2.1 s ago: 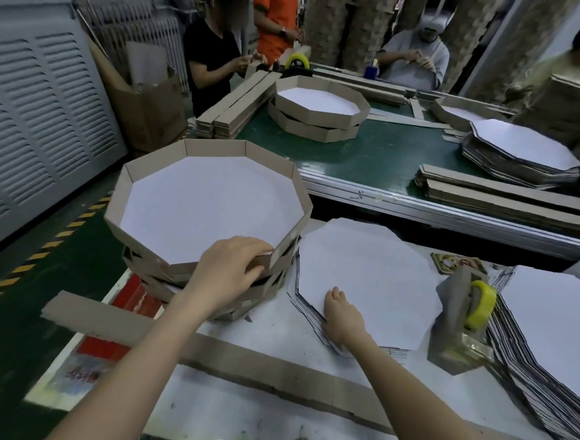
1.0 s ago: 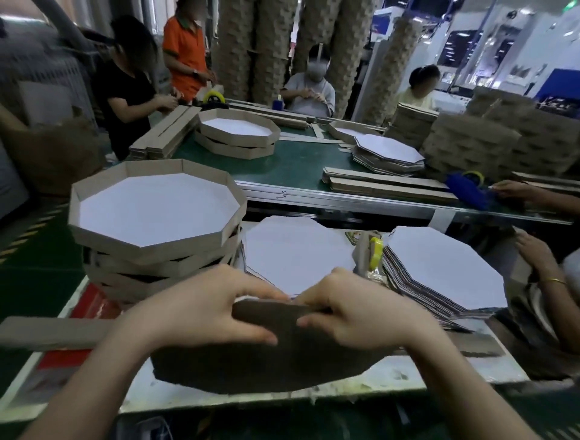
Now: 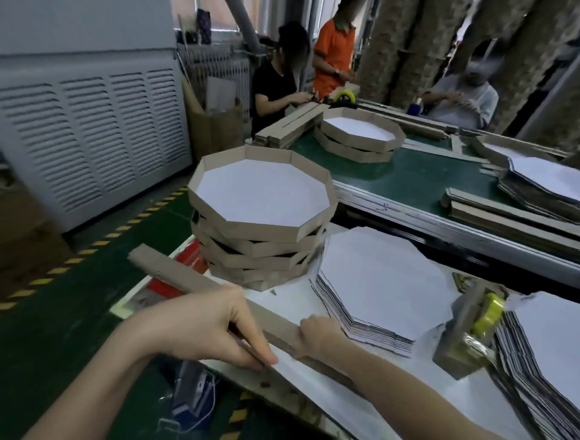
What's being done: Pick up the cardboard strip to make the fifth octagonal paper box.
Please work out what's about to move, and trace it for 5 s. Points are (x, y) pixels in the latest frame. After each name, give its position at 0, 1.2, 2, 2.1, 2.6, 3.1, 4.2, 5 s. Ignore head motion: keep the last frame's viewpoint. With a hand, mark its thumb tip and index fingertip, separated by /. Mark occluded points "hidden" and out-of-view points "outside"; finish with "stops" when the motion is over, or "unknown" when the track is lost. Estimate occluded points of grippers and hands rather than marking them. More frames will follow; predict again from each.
octagonal cardboard base: (308, 395) (356, 332) (365, 338) (365, 338) (371, 339) (332, 335) (303, 328) (315, 334)
long creased cardboard strip: (285, 331) (476, 194) (423, 281) (399, 265) (412, 232) (397, 273) (342, 282) (361, 284)
left hand: (269, 364)/(287, 358) (370, 287)/(352, 185) (393, 299)/(396, 212) (402, 305)/(406, 217) (401, 306)/(427, 244) (317, 296)/(322, 290) (302, 299)/(281, 254) (337, 295)/(351, 280)
right hand: (293, 354)/(307, 334) (487, 170)/(478, 220) (536, 333)/(534, 358) (516, 293)/(507, 308) (400, 202)/(392, 220) (386, 247)/(384, 272) (340, 260)/(338, 273) (349, 300)/(351, 263)

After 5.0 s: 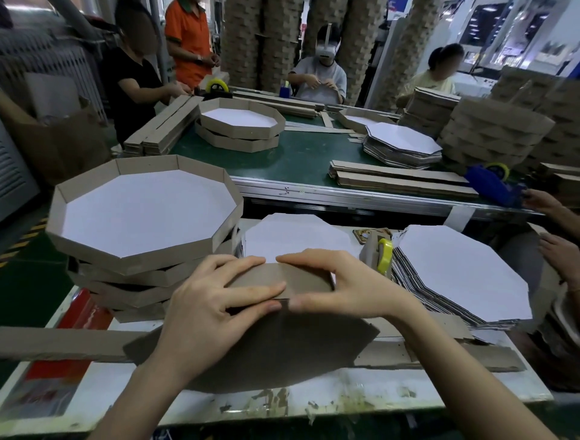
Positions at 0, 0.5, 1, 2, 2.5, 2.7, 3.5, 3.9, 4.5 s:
octagonal cardboard base: (267, 347) (281, 340) (292, 325) (290, 329) (294, 332) (289, 331) (284, 323) (272, 330) (254, 351)
long creased cardboard strip: (295, 279) (312, 281) (314, 275) (319, 278) (322, 284) (317, 283) (313, 271) (307, 267) (294, 272)
piece of clear tape: hidden hidden hidden hidden hidden hidden (352, 269) (298, 215) (283, 264)
left hand: (276, 301)/(285, 280) (281, 301)/(291, 286) (286, 292)/(293, 280) (289, 295)/(297, 282) (289, 300)/(298, 286) (287, 300)/(296, 286) (288, 286)/(296, 275) (282, 281)/(296, 268) (268, 289)/(260, 255)
right hand: (288, 298)/(279, 260) (377, 252)/(372, 254) (380, 287)/(381, 290) (388, 285)/(386, 281) (396, 307)/(395, 303) (391, 301)/(393, 302) (353, 266)/(356, 272) (302, 209)/(309, 197) (293, 271)/(318, 274)

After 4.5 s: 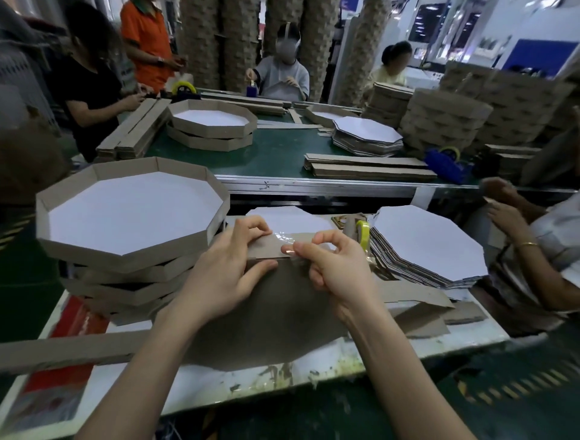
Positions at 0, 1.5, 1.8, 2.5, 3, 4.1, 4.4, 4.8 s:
octagonal cardboard base: (267, 316) (276, 315) (275, 315) (280, 316) (313, 309) stops
long creased cardboard strip: (295, 245) (299, 246) (294, 247) (311, 251) (318, 248) (334, 264) stops
piece of clear tape: (284, 239) (297, 250) (298, 251) hidden hidden hidden hidden hidden
left hand: (273, 263)/(264, 233) (273, 257)/(290, 240) (295, 257)/(293, 247) (328, 276)/(301, 208) (298, 280)/(267, 239) (324, 278)/(321, 245) (322, 276)/(317, 241) (322, 272)/(324, 249)
right hand: (293, 245)/(315, 244) (306, 249)/(302, 232) (308, 241)/(294, 235) (320, 227)/(307, 227) (333, 236)/(331, 248) (327, 249)/(326, 254) (326, 252)/(324, 254) (327, 254)/(327, 258)

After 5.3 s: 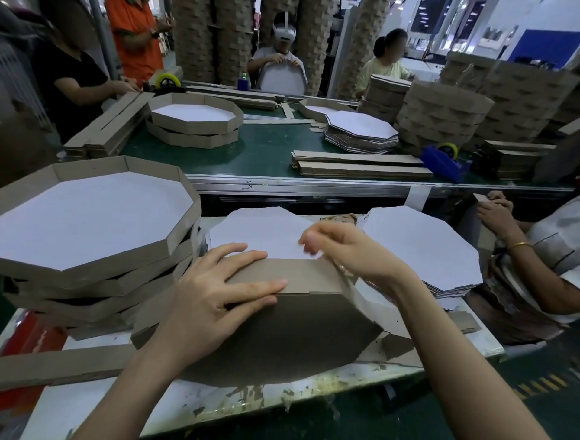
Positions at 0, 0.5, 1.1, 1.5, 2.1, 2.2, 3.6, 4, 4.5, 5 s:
octagonal cardboard base: (272, 337) (286, 317) (291, 307) (287, 308) (289, 308) (288, 309) (278, 306) (261, 325) (257, 349) (252, 355)
long creased cardboard strip: (308, 277) (310, 261) (313, 253) (310, 254) (311, 255) (310, 256) (304, 248) (295, 255) (295, 268) (280, 273)
piece of clear tape: hidden hidden hidden hidden hidden hidden (320, 244) (280, 201) (292, 237) (293, 271)
left hand: (270, 294)/(283, 279) (275, 276)/(286, 263) (283, 266)/(294, 254) (279, 269)/(290, 255) (282, 269)/(291, 256) (280, 271)/(290, 256) (275, 260)/(286, 248) (269, 271)/(280, 253) (272, 281)/(281, 265) (274, 287)/(271, 252)
right hand: (304, 236)/(299, 247) (352, 266)/(350, 269) (352, 262)/(349, 261) (348, 267)/(347, 267) (347, 279)/(346, 277) (348, 279)/(347, 279) (323, 246)/(318, 246) (285, 203)/(290, 179) (297, 240)/(300, 229) (305, 268)/(319, 256)

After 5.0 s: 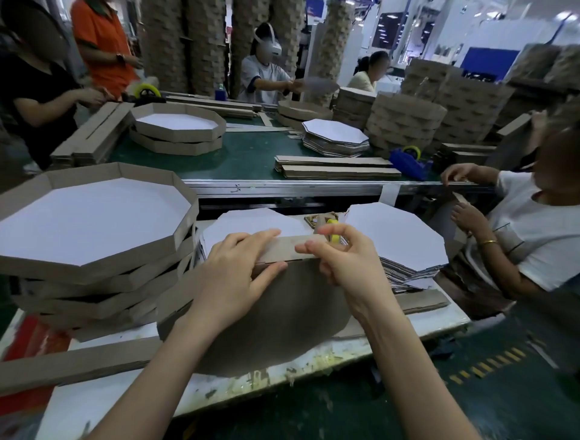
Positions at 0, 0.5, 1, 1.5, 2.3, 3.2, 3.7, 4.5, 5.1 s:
long creased cardboard strip: (285, 249) (282, 251) (299, 247) (304, 247) (304, 247) (301, 250) (308, 252) (295, 247) (292, 251)
piece of clear tape: (297, 245) (293, 251) (293, 265) (287, 305) (293, 262) (297, 268) (299, 271) (296, 269) hidden
left hand: (282, 260)/(277, 232) (278, 268)/(269, 239) (276, 263)/(287, 248) (276, 262)/(288, 246) (276, 262)/(289, 231) (276, 268)/(294, 257) (278, 266)/(295, 257) (289, 256)/(302, 251) (293, 282)/(279, 231)
right hand: (307, 242)/(317, 231) (302, 248)/(316, 247) (302, 262)/(315, 262) (281, 313)/(303, 304) (297, 259)/(316, 258) (306, 265)/(324, 257) (348, 248)/(345, 247) (304, 269)/(303, 254) (304, 271)/(302, 252)

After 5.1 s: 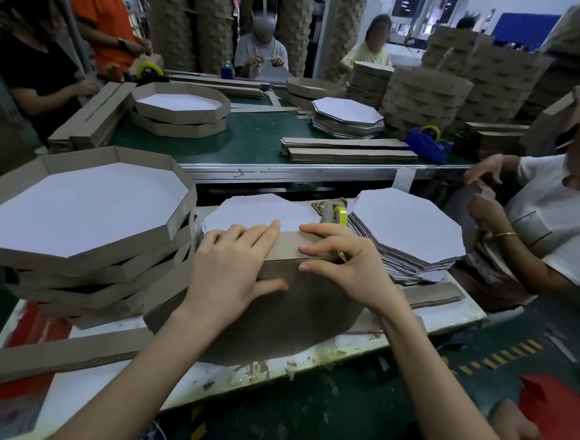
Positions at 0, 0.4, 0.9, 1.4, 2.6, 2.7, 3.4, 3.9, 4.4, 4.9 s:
octagonal cardboard base: (267, 313) (270, 315) (259, 323) (249, 328) (252, 325) (253, 323) (248, 319) (259, 304) (273, 287) (284, 284)
long creased cardboard strip: (288, 246) (312, 250) (267, 254) (256, 267) (260, 261) (261, 260) (261, 254) (285, 245) (286, 233) (296, 228)
left hand: (289, 281)/(275, 223) (330, 271)/(313, 192) (243, 302)/(223, 245) (237, 287)/(236, 237) (246, 277)/(257, 250) (246, 276)/(259, 251) (252, 273)/(263, 251) (255, 261)/(267, 243) (259, 249)/(266, 231) (272, 241)/(275, 226)
right hand: (302, 268)/(300, 248) (323, 234)/(313, 233) (289, 235)/(293, 240) (261, 252)/(267, 254) (264, 246)/(270, 252) (268, 247)/(271, 251) (270, 242)/(267, 244) (344, 238)/(340, 239) (339, 242)/(339, 243) (347, 255)/(346, 261)

